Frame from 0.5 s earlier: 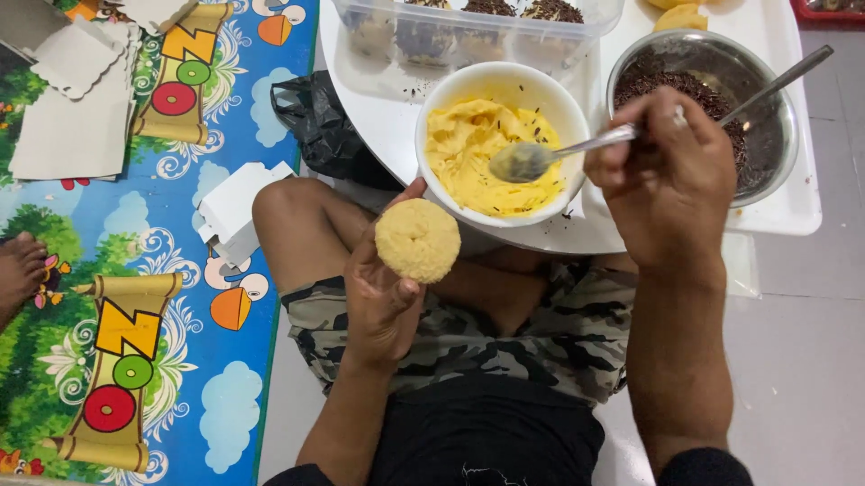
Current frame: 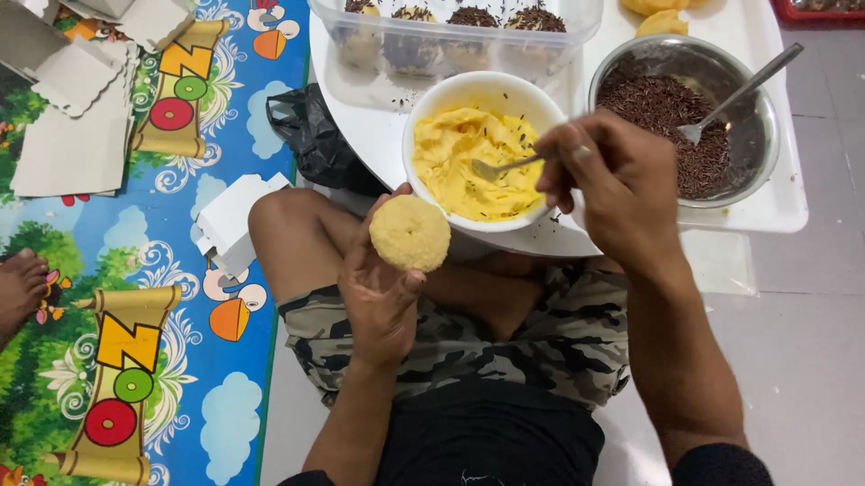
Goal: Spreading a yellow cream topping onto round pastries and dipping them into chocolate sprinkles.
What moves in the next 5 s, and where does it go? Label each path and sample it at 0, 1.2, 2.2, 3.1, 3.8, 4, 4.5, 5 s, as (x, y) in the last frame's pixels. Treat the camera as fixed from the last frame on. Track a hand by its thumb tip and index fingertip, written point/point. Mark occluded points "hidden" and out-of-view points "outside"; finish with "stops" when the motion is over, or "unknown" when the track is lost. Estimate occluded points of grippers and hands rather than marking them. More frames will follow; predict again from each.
round golden pastry: (409, 234) (409, 239) (486, 226) (482, 240) (490, 245) (489, 252) stops
metal spoon: (538, 158) (568, 152) (647, 235) (629, 237) (614, 263) (617, 276) (640, 275) (619, 275)
left hand: (422, 273)/(386, 201) (423, 278)/(386, 205) (503, 274)/(451, 207) (448, 279)/(443, 196) (457, 275)/(454, 203) (450, 265)/(457, 206) (459, 285)/(456, 210) (444, 261)/(454, 208)
right hand: (559, 130)/(540, 147) (659, 98)/(609, 124) (732, 242)/(694, 251) (712, 244)/(676, 251) (678, 295)/(668, 284) (693, 317)/(680, 301) (723, 323)/(715, 306) (701, 318)/(692, 298)

